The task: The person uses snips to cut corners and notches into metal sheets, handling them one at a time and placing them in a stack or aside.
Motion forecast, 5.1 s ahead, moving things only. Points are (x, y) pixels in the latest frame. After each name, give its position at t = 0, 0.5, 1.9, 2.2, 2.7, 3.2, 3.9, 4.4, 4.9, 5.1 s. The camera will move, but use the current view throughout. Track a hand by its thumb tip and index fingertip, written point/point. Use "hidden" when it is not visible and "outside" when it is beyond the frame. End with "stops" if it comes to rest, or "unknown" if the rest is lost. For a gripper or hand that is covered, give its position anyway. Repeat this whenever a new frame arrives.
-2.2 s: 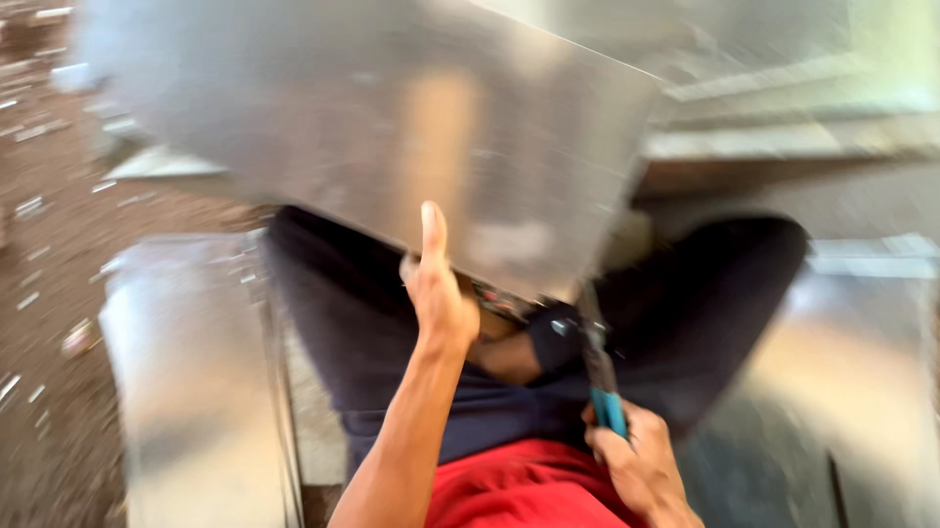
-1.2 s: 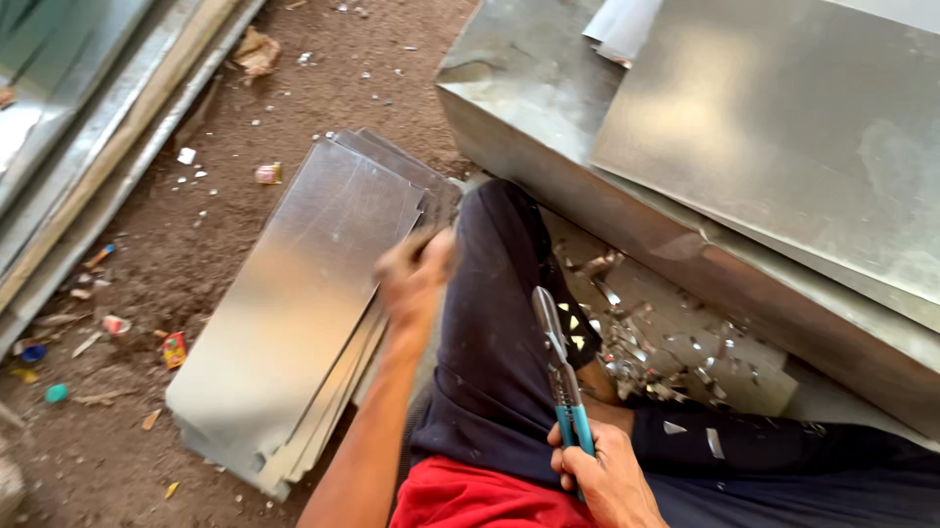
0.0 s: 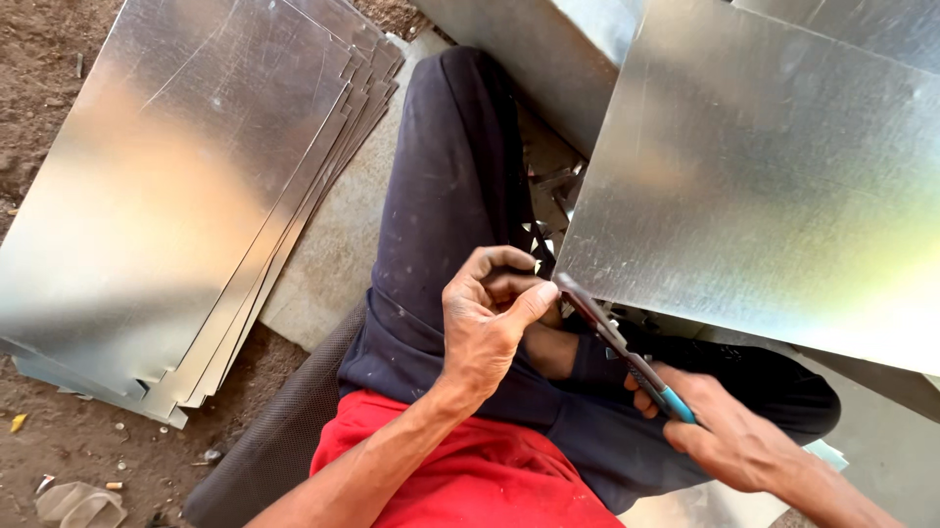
teal-handled tin snips: (624, 352) (630, 358) (662, 374) (659, 375) (712, 414) (709, 403) (616, 357) (618, 360) (670, 420) (697, 421)
rectangular metal sheet: (771, 191) (779, 180) (804, 217) (797, 219) (720, 132) (710, 140) (733, 171) (721, 170) (753, 172) (723, 119)
left hand: (546, 286)/(527, 259) (554, 278)/(536, 259) (656, 278)/(655, 273) (704, 177)/(661, 227) (796, 323)/(787, 322) (793, 323)/(788, 314) (612, 291)/(611, 214) (610, 293)/(613, 222) (649, 269)/(638, 276) (745, 311)/(730, 310)
right hand: (667, 431)/(634, 385) (682, 414)/(673, 406) (666, 446)/(660, 433) (675, 444)/(672, 442) (664, 480)/(645, 442) (660, 455)/(647, 443) (628, 464)/(593, 387) (619, 437)/(614, 433) (646, 494)/(632, 484) (646, 486)/(631, 437)

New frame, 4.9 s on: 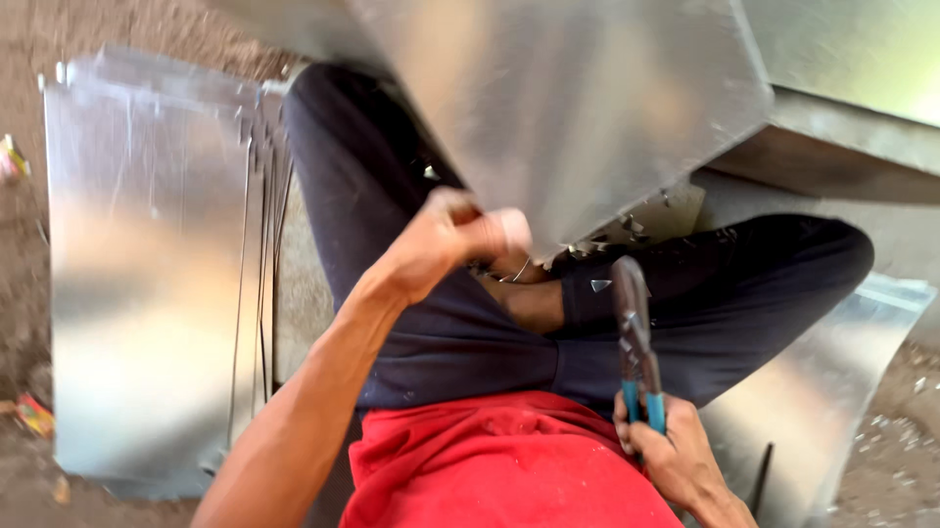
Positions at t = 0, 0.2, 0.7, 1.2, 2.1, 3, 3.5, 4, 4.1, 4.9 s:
teal-handled tin snips: (636, 346) (658, 338) (673, 329) (657, 337) (636, 358) (520, 295) (529, 299) (619, 315) (608, 324) (611, 314)
rectangular metal sheet: (573, 95) (533, 53) (585, 38) (569, 8) (523, 7) (577, 67) (559, 86) (510, 107) (520, 120) (520, 141)
left hand: (519, 230)/(519, 238) (635, 227)/(629, 228) (711, 252)/(707, 244) (657, 240)/(647, 232) (586, 167)/(617, 185) (446, 227)/(451, 220) (415, 143)/(408, 208) (572, 219)/(579, 216) (597, 224)/(594, 205) (600, 241)/(603, 225)
right hand: (634, 426)/(621, 421) (627, 420)/(603, 378) (632, 398)/(623, 355) (677, 422)/(687, 408) (626, 426)/(613, 415) (540, 383)/(515, 352) (544, 369)/(540, 367) (602, 405)/(577, 361) (588, 412)/(565, 360) (575, 369)/(565, 351)

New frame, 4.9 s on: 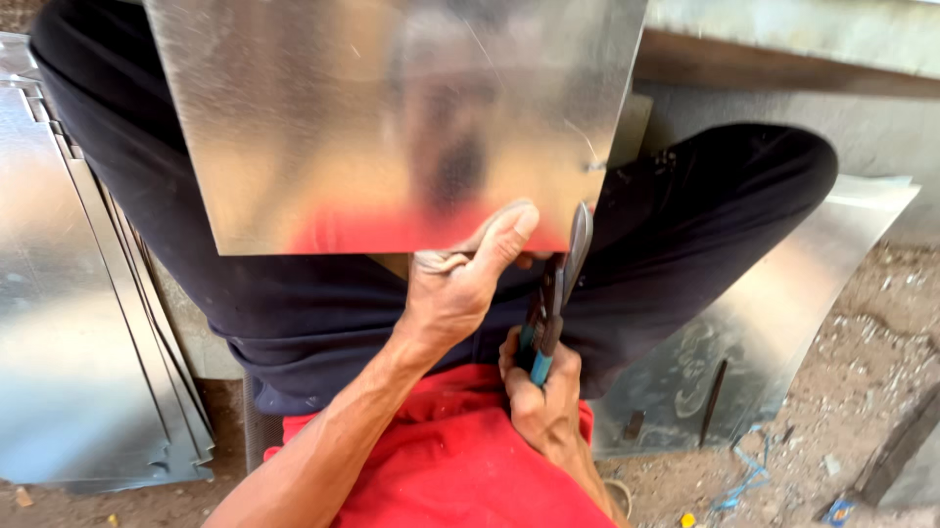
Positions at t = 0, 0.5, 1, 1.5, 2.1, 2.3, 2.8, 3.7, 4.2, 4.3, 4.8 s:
teal-handled tin snips: (555, 301) (544, 298) (540, 293) (474, 276) (460, 251) (456, 257) (493, 286) (570, 321) (567, 317) (567, 320) (620, 329)
rectangular metal sheet: (404, 110) (382, 113) outside (348, 13) (350, 26) (358, 29) (477, 53) outside outside outside outside
left hand: (524, 229)/(529, 204) (482, 246)/(483, 234) (332, 234)/(327, 205) (255, 260)/(222, 192) (269, 255)/(231, 189) (268, 255)/(250, 198) (401, 239)/(378, 188) (417, 221)/(393, 181) (406, 215)/(400, 201) (387, 201)/(395, 172) (418, 205)/(415, 196)
right hand: (518, 372)/(507, 349) (517, 363)/(511, 347) (550, 378)/(533, 367) (508, 386)/(470, 323) (500, 332)/(494, 324) (502, 359)/(469, 325) (500, 386)/(483, 332) (564, 402)/(550, 388) (570, 398)/(555, 383) (570, 398)/(551, 384) (582, 403)/(569, 383)

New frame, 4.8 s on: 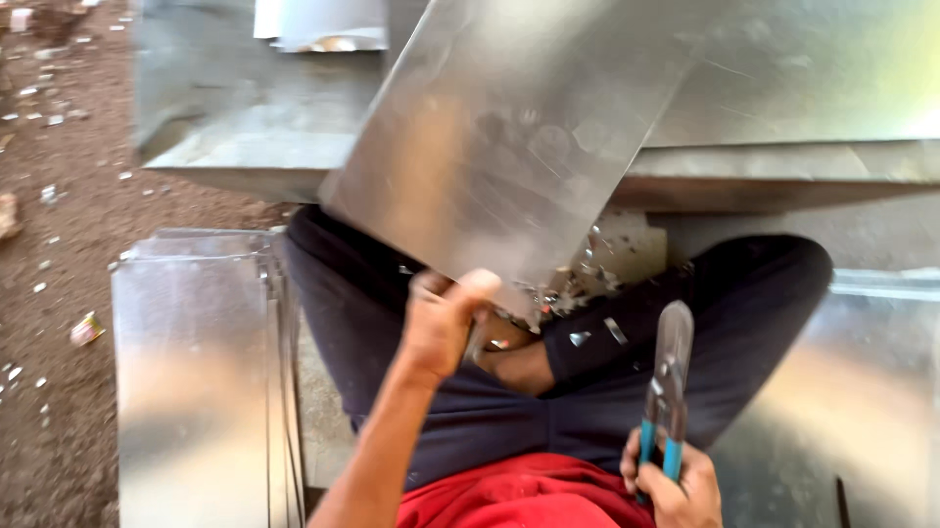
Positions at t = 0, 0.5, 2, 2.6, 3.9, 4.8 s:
teal-handled tin snips: (667, 393) (663, 388) (604, 406) (547, 371) (383, 420) (544, 354)
rectangular metal sheet: (514, 139) (551, 185) (601, 200) (624, 175) (193, 395) (193, 395)
rectangular metal sheet: (808, 73) (808, 73) (808, 73) (808, 73) (808, 73) (598, 117)
left hand: (483, 280)/(481, 274) (630, 299)/(647, 302) (470, 318)/(472, 304) (483, 320)/(462, 301) (113, 458)/(101, 450) (401, 330)/(400, 314)
right hand: (643, 469)/(628, 450) (640, 469)/(619, 427) (631, 501)/(597, 454) (590, 446)/(587, 446) (438, 480)/(434, 482) (589, 422)/(567, 395)

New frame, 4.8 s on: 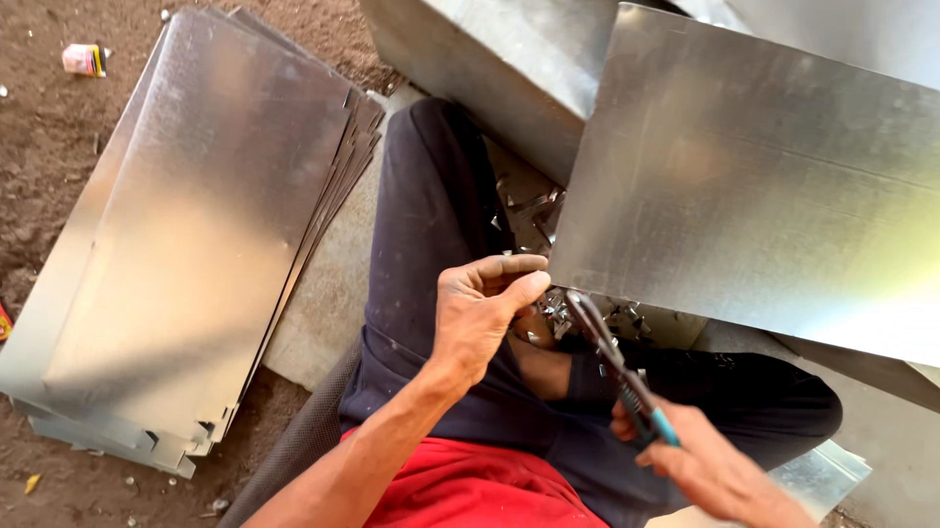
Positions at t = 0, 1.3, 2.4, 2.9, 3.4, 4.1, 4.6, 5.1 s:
teal-handled tin snips: (621, 370) (656, 469) (689, 437) (681, 436) (740, 490) (736, 454) (684, 466) (625, 383)
rectangular metal sheet: (764, 183) (832, 249) (892, 316) (910, 321) (783, 215) (776, 216) (832, 241) (767, 210)
left hand: (541, 275)/(541, 259) (715, 316)/(706, 332) (733, 339)/(734, 337) (829, 242)/(774, 279) (811, 373)/(803, 378) (802, 374)/(796, 373) (718, 261)/(688, 265) (627, 303)/(624, 297)
right hand: (642, 454)/(620, 417) outside/(629, 524) (661, 512)/(642, 478) (651, 502)/(643, 499) outside/(671, 501) (696, 514)/(676, 486) outside/(644, 500) (626, 485)/(596, 414)

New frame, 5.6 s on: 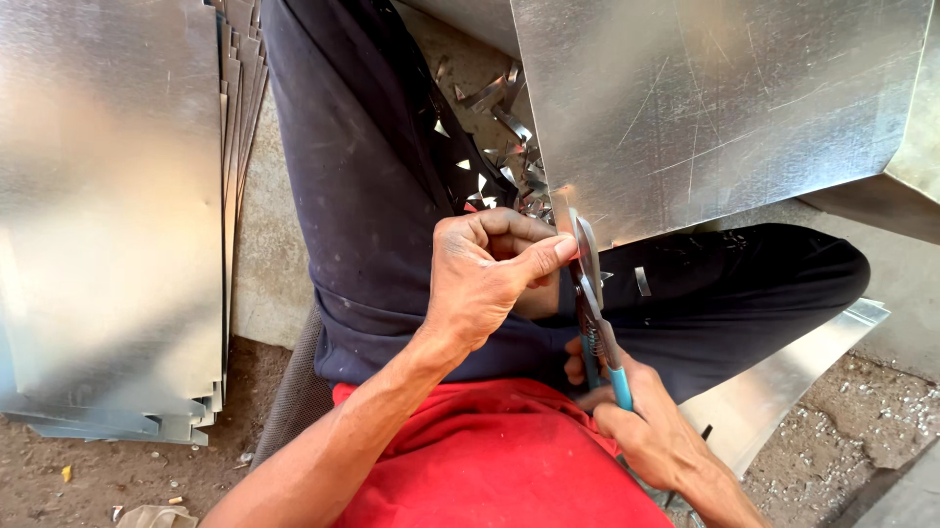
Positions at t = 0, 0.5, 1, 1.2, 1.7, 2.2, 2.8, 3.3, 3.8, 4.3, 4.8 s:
teal-handled tin snips: (598, 317) (598, 309) (610, 320) (615, 329) (620, 340) (611, 327) (680, 379) (713, 358) (685, 370) (702, 335) (691, 347)
rectangular metal sheet: (720, 100) (692, 100) (709, 98) (707, 88) (674, 33) outside (658, 30) (703, 108) (689, 34) (666, 25) (646, 18)
left hand: (568, 242)/(564, 239) (564, 257)/(558, 259) (586, 261)/(574, 257) (600, 247)/(571, 243) (602, 256)/(602, 249) (609, 269)/(600, 258) (750, 280)/(733, 275) (785, 305)/(765, 277) (757, 261)/(735, 238) (761, 268)/(755, 256) (765, 274)/(753, 257)
right hand: (602, 413)/(575, 351) (615, 404)/(589, 368) (620, 383)/(612, 377) (628, 401)/(623, 394) (614, 410)/(611, 405) (604, 393)/(599, 383) (641, 435)/(626, 384) (674, 420)/(660, 386) (661, 445)/(635, 391) (676, 412)/(654, 368) (671, 416)/(650, 386)

